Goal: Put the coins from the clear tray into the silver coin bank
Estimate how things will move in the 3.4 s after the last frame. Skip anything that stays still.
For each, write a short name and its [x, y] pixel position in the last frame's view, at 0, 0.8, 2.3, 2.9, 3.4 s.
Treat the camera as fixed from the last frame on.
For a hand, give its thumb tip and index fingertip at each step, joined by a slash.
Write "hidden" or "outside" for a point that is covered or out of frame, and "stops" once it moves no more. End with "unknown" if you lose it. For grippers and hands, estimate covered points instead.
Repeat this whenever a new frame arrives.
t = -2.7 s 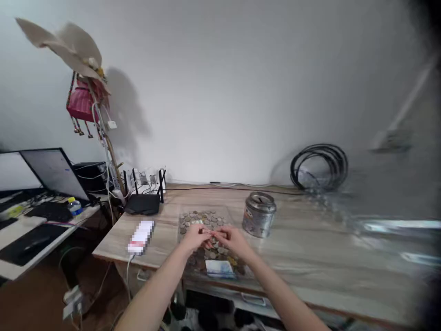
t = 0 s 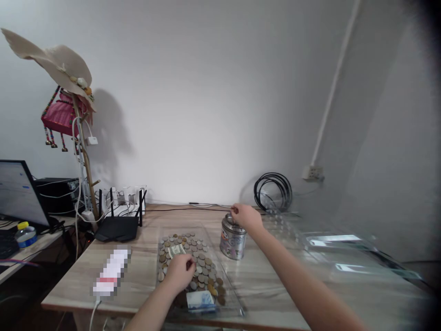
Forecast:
pale green banknote: [176, 250] [176, 250] [191, 260] [186, 258] [191, 257]
left hand: [192, 264]/[195, 267] [189, 266]/[193, 267] [186, 257]/[188, 258] [188, 255]/[185, 261] [191, 258]/[191, 261]
right hand: [232, 211]/[232, 212] [239, 218]/[237, 217] [194, 258]/[189, 255] [192, 260]/[188, 258] [192, 257]/[191, 259]

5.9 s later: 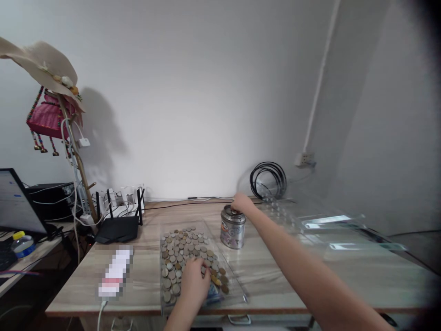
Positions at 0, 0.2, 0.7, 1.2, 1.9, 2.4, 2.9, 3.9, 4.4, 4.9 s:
blue and white banknote: [213, 293] [213, 293] [213, 293] [208, 300] [195, 260] [196, 271] [199, 271] [233, 210] [231, 212] hidden
left hand: [206, 270]/[208, 270] [206, 269]/[208, 270] [206, 268]/[207, 269] [198, 288]/[198, 282] [190, 256]/[191, 263] [194, 262]/[191, 266] [198, 269]/[198, 273] [196, 270]/[199, 276] [195, 276]/[200, 280] [195, 274]/[200, 279]
right hand: [229, 202]/[232, 200] [227, 206]/[231, 206] [235, 211]/[234, 214] [210, 288]/[207, 286] [196, 254]/[194, 238] [197, 264]/[189, 258] [197, 269]/[193, 265] [239, 210]/[240, 212] [235, 207]/[234, 208] unknown

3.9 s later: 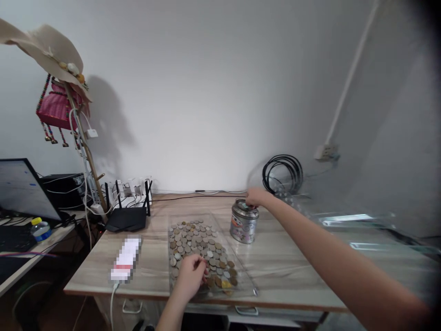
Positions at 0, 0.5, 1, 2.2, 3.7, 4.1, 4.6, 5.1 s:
handful of coins: hidden hidden hidden [200, 274] [192, 261] [199, 270] [191, 238] [195, 229]
small coin: hidden hidden hidden hidden [225, 216] [245, 205] hidden hidden
small coin: hidden hidden hidden hidden hidden hidden [195, 228] [236, 196]
left hand: [205, 261]/[207, 267] [204, 267]/[209, 271] [204, 266]/[209, 270] [194, 261]/[198, 258] [189, 249]/[195, 253] [204, 253]/[203, 257] [195, 222]/[196, 238] [198, 222]/[199, 228]

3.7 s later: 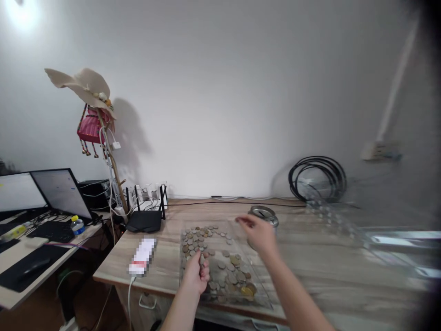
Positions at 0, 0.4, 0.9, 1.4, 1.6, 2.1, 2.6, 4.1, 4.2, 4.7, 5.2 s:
handful of coins: [203, 261] [209, 270] [202, 240] [207, 231] [207, 237] [208, 230] [206, 236] [207, 236] [207, 235] [208, 232] [206, 236]
small coin: [238, 220] [262, 210] hidden hidden hidden hidden hidden hidden hidden hidden hidden
small coin: hidden hidden [206, 229] [250, 200] [262, 207] hidden hidden hidden hidden hidden hidden
small coin: hidden hidden hidden hidden hidden [210, 222] [264, 205] hidden hidden hidden hidden
small coin: hidden hidden hidden hidden hidden hidden hidden hidden hidden [210, 223] [264, 209]
left hand: [200, 249]/[206, 254] [214, 254]/[214, 258] [206, 223]/[207, 239] [210, 225]/[211, 230] [215, 231]/[215, 234] [211, 219]/[211, 230] [213, 227]/[213, 231] [214, 229]/[216, 238] [215, 228]/[216, 238] [208, 219]/[212, 234] [214, 227]/[219, 236]
right hand: [238, 220]/[236, 220] [267, 211]/[264, 211] [207, 232]/[204, 234] [248, 201]/[245, 201] [268, 207]/[264, 208] [213, 222]/[209, 223] [263, 205]/[262, 204] [267, 210]/[265, 211] unknown

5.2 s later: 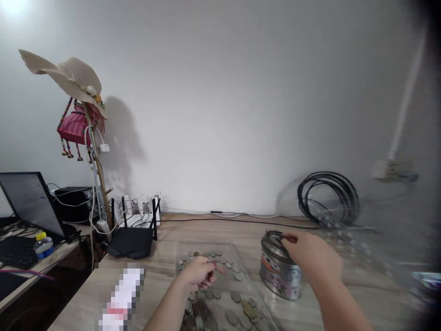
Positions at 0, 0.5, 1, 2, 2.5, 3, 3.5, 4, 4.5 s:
handful of coins: hidden hidden hidden hidden hidden hidden [205, 304] [207, 328] outside
small coin: hidden hidden hidden [203, 265] [283, 238] hidden hidden hidden hidden
left hand: [218, 262]/[225, 275] [210, 250]/[221, 277] [209, 250]/[222, 273] [193, 238]/[211, 246] [203, 246]/[209, 251] [209, 281]/[204, 261] outside/[210, 288] outside/[204, 322] outside
right hand: [287, 239]/[283, 238] [239, 241]/[235, 241] [217, 259]/[215, 261] [205, 270]/[202, 271] [285, 238]/[284, 241] [227, 247]/[223, 245] [211, 311]/[198, 279] outside/[209, 322] outside

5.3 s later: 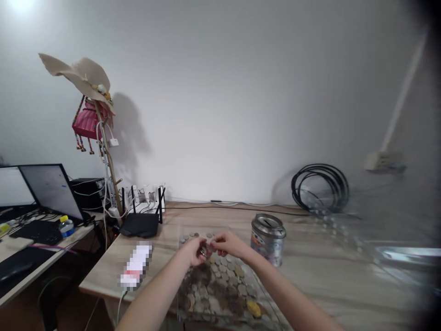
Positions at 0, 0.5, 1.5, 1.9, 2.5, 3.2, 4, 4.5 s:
handful of coins: [203, 250] [205, 242] [207, 244] [208, 248] [207, 243] [204, 241] [210, 241] [209, 247]
small coin: [209, 242] [264, 214] hidden hidden hidden hidden hidden hidden
small coin: hidden hidden hidden hidden hidden hidden [211, 233] [270, 220]
left hand: [209, 241]/[209, 247] [211, 235]/[213, 240] [212, 232]/[216, 242] [217, 240]/[218, 242] [213, 233]/[219, 239] [207, 233]/[211, 236] [209, 232]/[218, 241] [217, 236]/[216, 244]
right hand: [210, 246]/[211, 252] [262, 212]/[264, 216] [228, 224]/[224, 225] [273, 219]/[272, 220] [221, 231]/[217, 232] [233, 221]/[232, 221] [213, 232]/[213, 239] [271, 217]/[271, 220]

